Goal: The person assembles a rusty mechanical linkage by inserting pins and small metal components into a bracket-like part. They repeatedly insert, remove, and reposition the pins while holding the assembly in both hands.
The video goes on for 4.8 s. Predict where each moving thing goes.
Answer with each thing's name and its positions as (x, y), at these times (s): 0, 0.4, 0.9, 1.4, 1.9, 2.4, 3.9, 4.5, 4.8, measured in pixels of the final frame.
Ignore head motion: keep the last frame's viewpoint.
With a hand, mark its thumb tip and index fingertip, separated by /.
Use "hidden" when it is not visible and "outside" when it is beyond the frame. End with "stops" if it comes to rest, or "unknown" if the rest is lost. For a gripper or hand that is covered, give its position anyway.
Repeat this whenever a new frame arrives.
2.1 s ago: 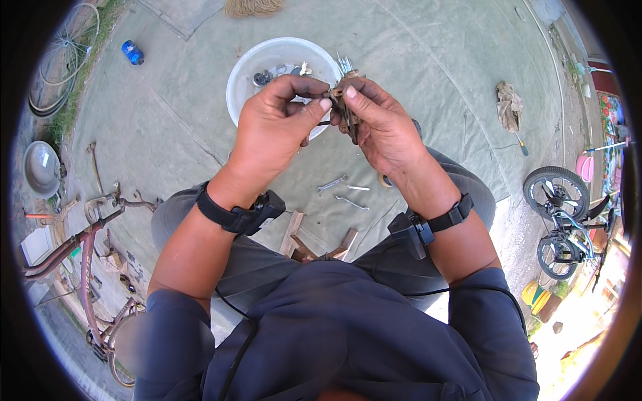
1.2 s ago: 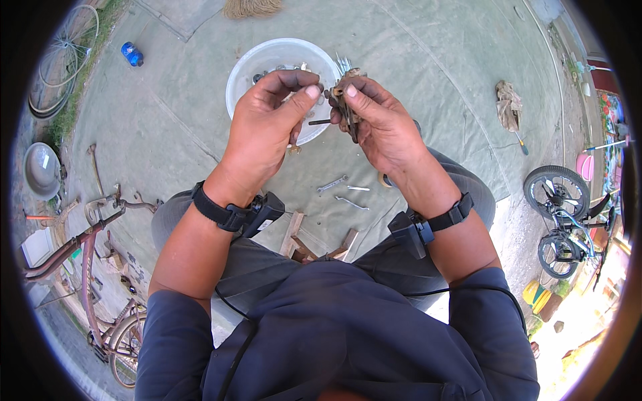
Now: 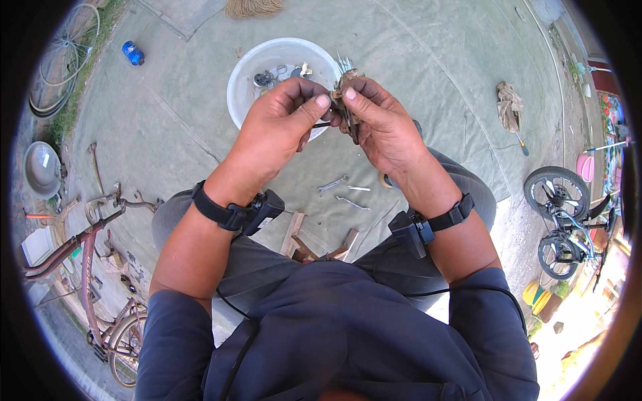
left hand: (327, 95)/(328, 98) (326, 93)/(327, 99) (330, 105)/(327, 99) (326, 105)/(323, 103) (327, 103)/(327, 102) (331, 106)/(327, 105) (327, 105)/(326, 104) (324, 108)/(320, 103) (336, 111)/(331, 99)

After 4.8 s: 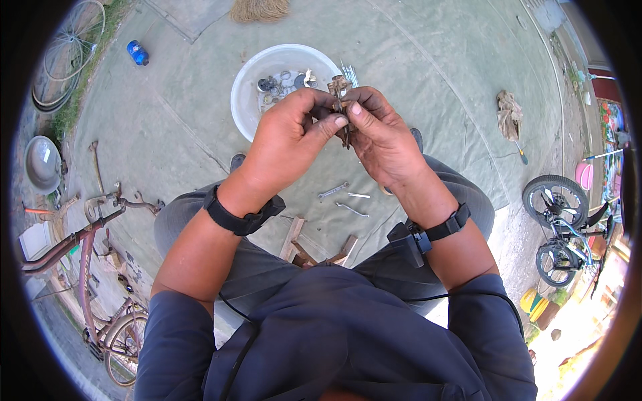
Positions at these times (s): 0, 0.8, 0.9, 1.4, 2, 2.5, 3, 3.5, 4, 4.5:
rusty bicycle brake caliper: (341, 108) (334, 121) (333, 122) (341, 106) (329, 90) (325, 81) (336, 96) (336, 91) (336, 96) (339, 101)
left hand: (340, 120)/(335, 108) (341, 135)/(338, 123) (344, 138)/(338, 125) (343, 139)/(327, 134) (332, 122)/(319, 119) (321, 114)/(310, 106) (335, 131)/(324, 130) (336, 127)/(324, 125) (339, 130)/(330, 127) (342, 131)/(337, 131)
right hand: (353, 105)/(346, 96) (348, 124)/(345, 111) (350, 123)/(349, 113) (360, 105)/(357, 103) (355, 110)/(352, 114) (352, 110)/(348, 123) (353, 116)/(357, 117) (358, 109)/(354, 130) (359, 119)/(355, 110) (360, 117)/(354, 105)

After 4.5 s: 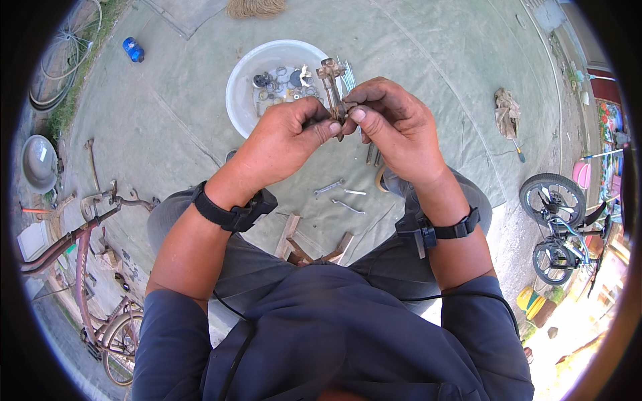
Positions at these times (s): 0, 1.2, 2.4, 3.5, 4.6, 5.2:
rusty bicycle brake caliper: (334, 96) (357, 107) (359, 117) (341, 116) (343, 119) (354, 135)
left hand: (337, 126)/(331, 127) (306, 84)/(326, 109) (286, 83)/(293, 78) (322, 109)/(321, 103) (330, 118)/(324, 110) (341, 114)/(326, 112)
right hand: (355, 113)/(349, 100) (366, 91)/(351, 83) (364, 100)/(364, 94) (344, 116)/(349, 114) (345, 119)/(353, 119) (358, 113)/(356, 109)

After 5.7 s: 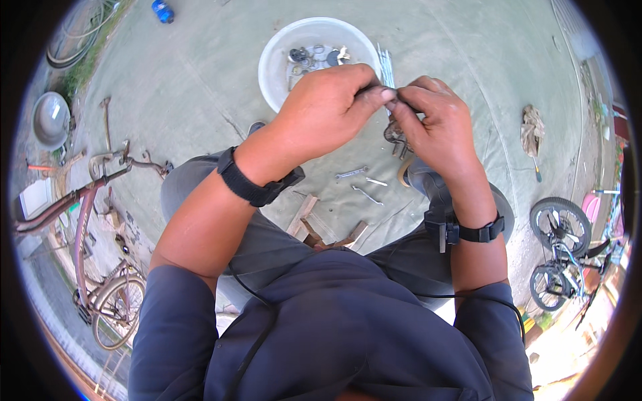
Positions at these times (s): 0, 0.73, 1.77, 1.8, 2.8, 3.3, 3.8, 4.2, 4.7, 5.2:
rusty bicycle brake caliper: (394, 118) (390, 110) (389, 109) (389, 109) (388, 98) stops
left hand: (382, 99)/(373, 93) (382, 102)/(373, 95) (371, 105)/(365, 100) (368, 105)/(363, 100) (372, 105)/(363, 99) (372, 105)/(364, 100) (369, 107)/(360, 102) (370, 108)/(361, 102) (373, 105)/(364, 97) (377, 103)/(366, 98)

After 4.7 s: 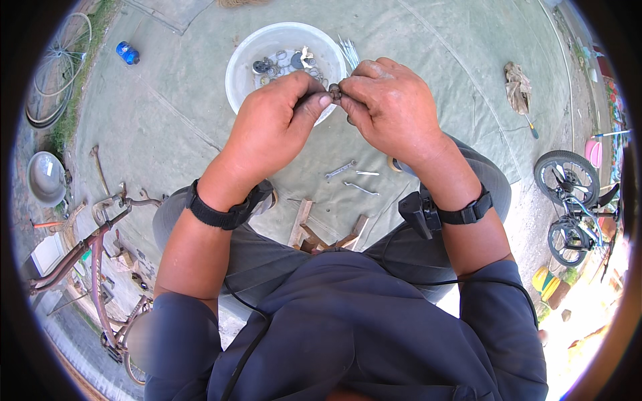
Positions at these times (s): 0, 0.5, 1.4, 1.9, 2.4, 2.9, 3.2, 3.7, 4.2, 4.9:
rusty bicycle brake caliper: (338, 93) (340, 93) (340, 95) (346, 94) (345, 84) (341, 75) (342, 64) (345, 60) (348, 46) (344, 46)
left hand: (325, 103)/(316, 97) (328, 100)/(318, 96) (326, 103)/(318, 95) (333, 107)/(323, 91) (334, 111)/(330, 102) (321, 92)/(326, 101) (311, 85)/(320, 89) (311, 84)/(320, 88) (307, 76)/(309, 69) (299, 70)/(303, 69)
right hand: (347, 101)/(352, 98) (346, 100)/(354, 97) (346, 101)/(355, 100) (350, 103)/(350, 89) (354, 91)/(345, 72) (358, 87)/(352, 58) (358, 73)/(376, 40) (384, 50)/(354, 52) (382, 54)/(359, 46) (367, 74)/(354, 54)

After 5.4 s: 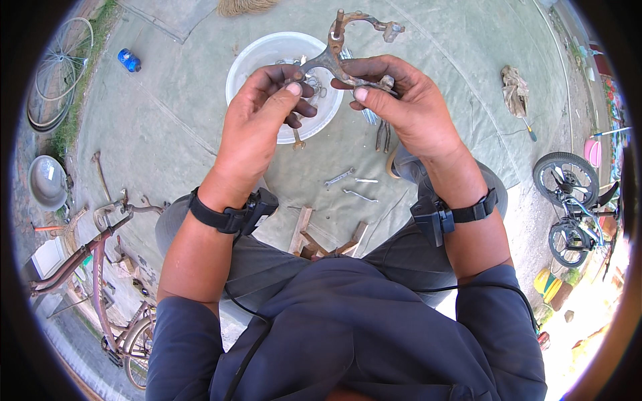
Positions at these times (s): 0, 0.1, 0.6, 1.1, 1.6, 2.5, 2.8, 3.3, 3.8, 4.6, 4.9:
rusty bicycle brake caliper: (335, 58) (333, 60) (322, 72) (315, 70) (321, 76) (333, 72) (338, 68) (343, 52) (320, 47) (321, 49) (315, 46)
left hand: (291, 82)/(301, 75) (286, 78)/(302, 73) (300, 83)/(315, 87) (293, 81)/(308, 87) (294, 78)/(314, 93) (276, 71)/(305, 90) (315, 97)/(313, 77) (322, 102)/(328, 90) (312, 91)/(322, 86) (318, 95)/(321, 87) (314, 92)/(317, 80)
right hand: (357, 93)/(346, 70) (355, 97)/(345, 74) (349, 108)/(335, 89) (351, 97)/(343, 79) (352, 91)/(344, 75) (385, 54)/(364, 55) (399, 49)/(370, 52) (393, 47)/(365, 55) (348, 100)/(369, 36) (334, 127)/(363, 46) (335, 119)/(359, 56)

